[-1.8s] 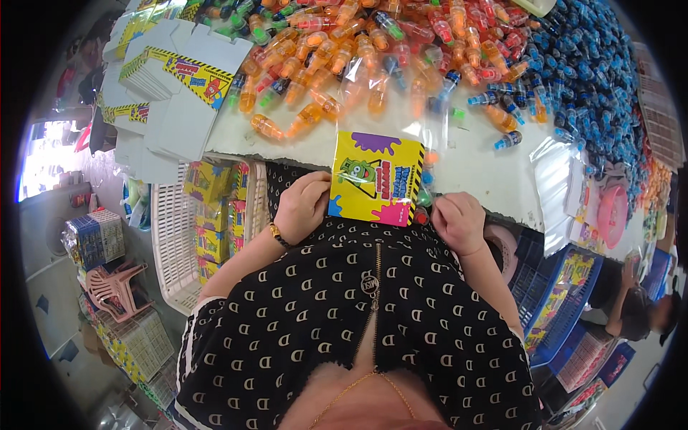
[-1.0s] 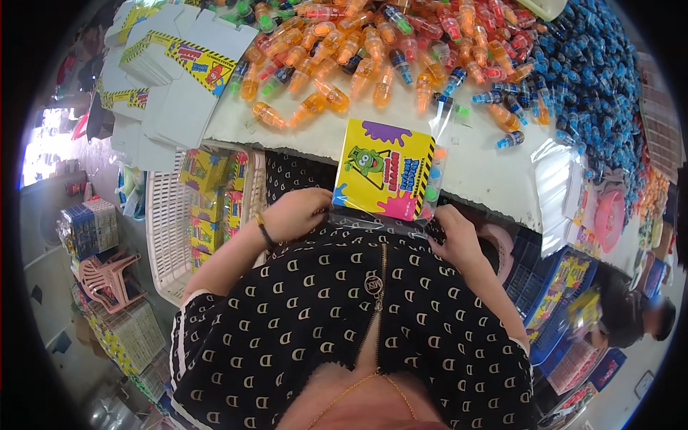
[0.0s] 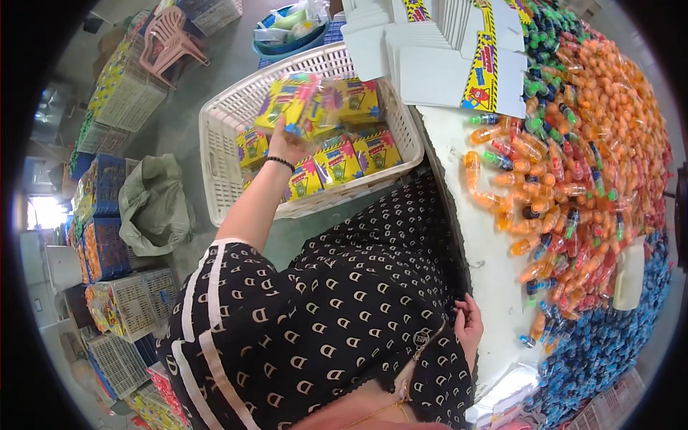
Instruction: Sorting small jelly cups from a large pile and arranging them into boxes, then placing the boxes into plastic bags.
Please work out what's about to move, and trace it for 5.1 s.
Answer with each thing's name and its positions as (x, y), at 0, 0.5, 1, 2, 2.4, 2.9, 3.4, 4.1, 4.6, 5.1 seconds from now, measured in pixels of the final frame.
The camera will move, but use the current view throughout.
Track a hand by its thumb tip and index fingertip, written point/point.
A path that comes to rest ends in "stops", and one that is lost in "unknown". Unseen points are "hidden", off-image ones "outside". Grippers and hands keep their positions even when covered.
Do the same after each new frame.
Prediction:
yellow cardboard jelly box: (296, 105) (314, 107) (326, 103) (326, 103) (326, 103) (326, 103) (326, 103) (326, 103) (326, 103) hidden
clear plastic bag: (303, 107) (314, 106) (328, 96) hidden hidden hidden hidden hidden hidden hidden
yellow cardboard jelly box: (473, 73) (473, 73) (481, 75) (563, 249) (498, 293) (482, 290) (476, 283) (468, 276) (477, 304) (467, 276)
left hand: (284, 116)/(298, 119) (339, 108)/(343, 119) (474, 65)/(468, 62) (517, 302)/(541, 296) (503, 233)/(511, 215) (467, 273)/(501, 236) (469, 264)/(501, 236) (467, 258)/(498, 237) (490, 316)/(527, 310) (509, 249)/(496, 246)
right hand: (461, 311)/(468, 294) (456, 307)/(457, 293) (455, 299)/(455, 286) (534, 311)/(558, 303) (483, 302)/(489, 299) (474, 293)/(492, 286) (490, 295)/(515, 282) (471, 287)/(511, 267) (476, 316)/(506, 300) (469, 297)/(483, 285)

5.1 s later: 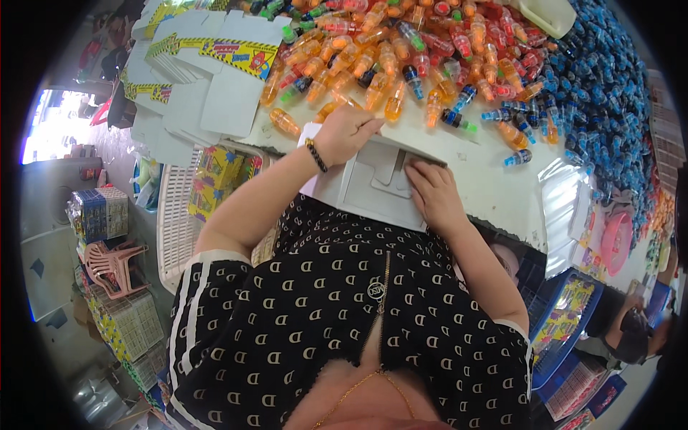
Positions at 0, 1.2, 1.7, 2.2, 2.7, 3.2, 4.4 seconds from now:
bunch of red jelly bottles: hidden (355, 9) outside (387, 1) (406, 4) (402, 75) (358, 205)
bunch of red jelly bottles: hidden hidden (519, 61) (496, 19) (518, 32) (500, 102) (396, 207)
left hand: (381, 126)/(373, 136) (357, 15)/(346, 6) outside (444, 18)/(438, 5) outside (416, 56)/(416, 59) (389, 190)/(395, 188)
right hand: (414, 191)/(409, 171) (461, 62)/(462, 44) (528, 46)/(525, 44) (502, 23)/(507, 11) (515, 29)/(517, 16) (511, 101)/(511, 101) (404, 222)/(403, 193)

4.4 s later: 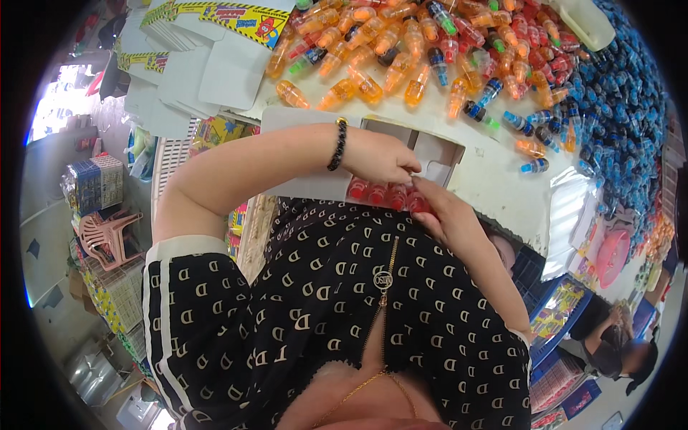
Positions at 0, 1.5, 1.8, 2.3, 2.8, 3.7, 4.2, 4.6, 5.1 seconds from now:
bunch of green-capped and red jelly bottles: hidden (430, 47) (439, 25) (445, 14) (408, 92) (407, 93) (404, 188) (400, 189) (373, 186)
bunch of green-capped dark jelly bottles: hidden (497, 128) (497, 94) (492, 41) (502, 42) (509, 40) (426, 189) (427, 195) (412, 190)
left hand: (404, 181)/(409, 177) (445, 63)/(426, 54) (439, 24)/(443, 16) (455, 13)/(448, 5) (424, 79)/(424, 75) (422, 85)/(423, 74) (392, 200)/(403, 179) (393, 196)/(402, 184) (403, 185)/(415, 172)
right hand: (415, 216)/(418, 185) (511, 117)/(515, 111) (498, 55)/(512, 49) (493, 53)/(498, 44) (503, 43)/(507, 38) (520, 41)/(522, 26) (419, 195)/(412, 184) (438, 198)/(429, 177) (427, 200)/(419, 177)

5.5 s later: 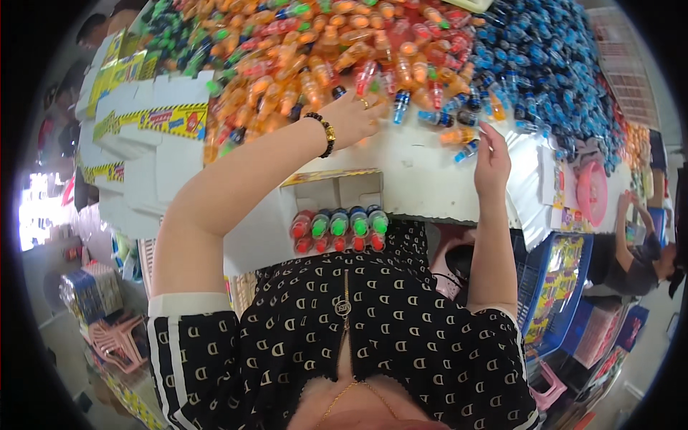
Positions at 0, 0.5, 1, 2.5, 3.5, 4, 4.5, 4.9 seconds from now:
bunch of blue and orange jelly bottles: hidden (348, 99) (420, 111) (321, 217) (308, 212) stops
bunch of blue jelly bottles: (467, 152) (500, 140) (496, 132) (358, 211) stops
bunch of orange jelly bottles: hidden hidden hidden hidden (311, 133) (334, 127) (344, 133) (311, 130)
bunch of orange jelly bottles: hidden hidden hidden (449, 150) (461, 144) (406, 96) (429, 67) (427, 92)
left hand: (362, 126)/(380, 122) (369, 91)/(368, 89) (406, 116)/(412, 112) (326, 231)/(331, 207) (299, 136)/(305, 130) (325, 118)/(327, 115) (354, 120)/(340, 115) (327, 123)/(326, 118)
right hand: (480, 139)/(482, 125) (487, 144)/(496, 130) (492, 132)/(497, 125) (357, 217)/(344, 201) (469, 150)/(460, 136) (411, 106)/(402, 96) (430, 77)/(424, 66) (437, 96)/(437, 82)

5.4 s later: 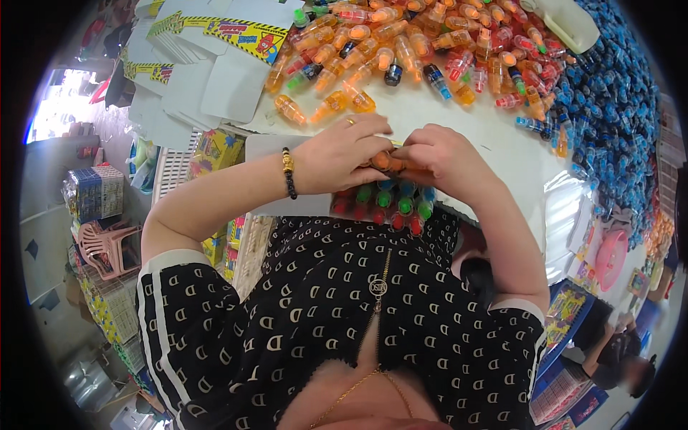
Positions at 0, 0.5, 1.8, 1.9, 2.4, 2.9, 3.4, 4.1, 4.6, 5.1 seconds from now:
yellow cardboard jelly box: (385, 188) (385, 175) (421, 168) (419, 172) (411, 160) (411, 160) (411, 160) (411, 160) (411, 163) (407, 193)
clear plastic bag: hidden (564, 215) (561, 205) (551, 186) (486, 134) (437, 76) (467, 33) (438, 91) (440, 87) (433, 103)
bunch of orange jelly bottles: (378, 160) (374, 140) hidden hidden hidden hidden hidden hidden hidden hidden
bunch of orange jelly bottles: (409, 169) (411, 146) (453, 152) (453, 152) (453, 152) (453, 152) (453, 152) hidden hidden hidden
left hand: (381, 167)/(394, 146) (369, 150)/(375, 118) (457, 177)/(475, 145) (479, 162)/(488, 136) (442, 32)/(459, 27) (384, 37)/(391, 18) (301, 12)/(291, 11) (378, 107)/(381, 105) (378, 114)/(375, 109) (368, 132)/(363, 132)
right hand: (410, 175)/(403, 158) (413, 154)/(411, 124) (573, 191)/(576, 192) (547, 149)/(556, 149) (451, 84)/(477, 51) (477, 77)/(490, 66) (608, 91)/(589, 72) (474, 166)/(478, 156) (466, 162)/(469, 156) (462, 172)/(465, 168)

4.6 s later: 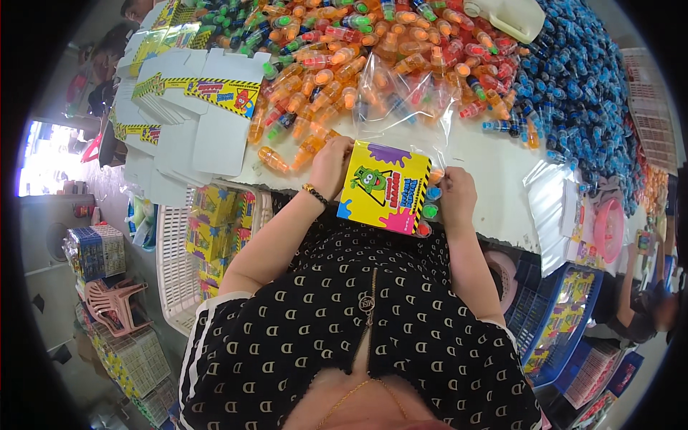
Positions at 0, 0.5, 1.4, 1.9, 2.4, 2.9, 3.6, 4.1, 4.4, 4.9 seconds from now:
yellow cardboard jelly box: (389, 190) (390, 218) (387, 201) (393, 202) (392, 198) (393, 197) (389, 203) (388, 209) (388, 208) (388, 190)
clear plastic bag: (405, 113) (401, 130) (398, 130) (403, 125) (399, 122) (400, 121) (403, 129) (399, 157) (392, 197) (396, 196)
left hand: (353, 150)/(350, 146) (348, 169)/(343, 169) (349, 161)/(349, 154) (382, 230)/(409, 192) (384, 227)/(404, 187) (386, 226)/(405, 186) (348, 186)/(350, 174) (337, 227)/(340, 221) (338, 246)/(340, 240) (355, 179)/(360, 180)
right hand: (443, 178)/(445, 172) (441, 187)/(444, 184) (402, 229)/(399, 203) (442, 210)/(447, 190) (438, 187)/(443, 182) (442, 176)/(446, 173) (441, 207)/(441, 196) (432, 256)/(431, 249) (423, 266)/(426, 257) (462, 175)/(452, 166)

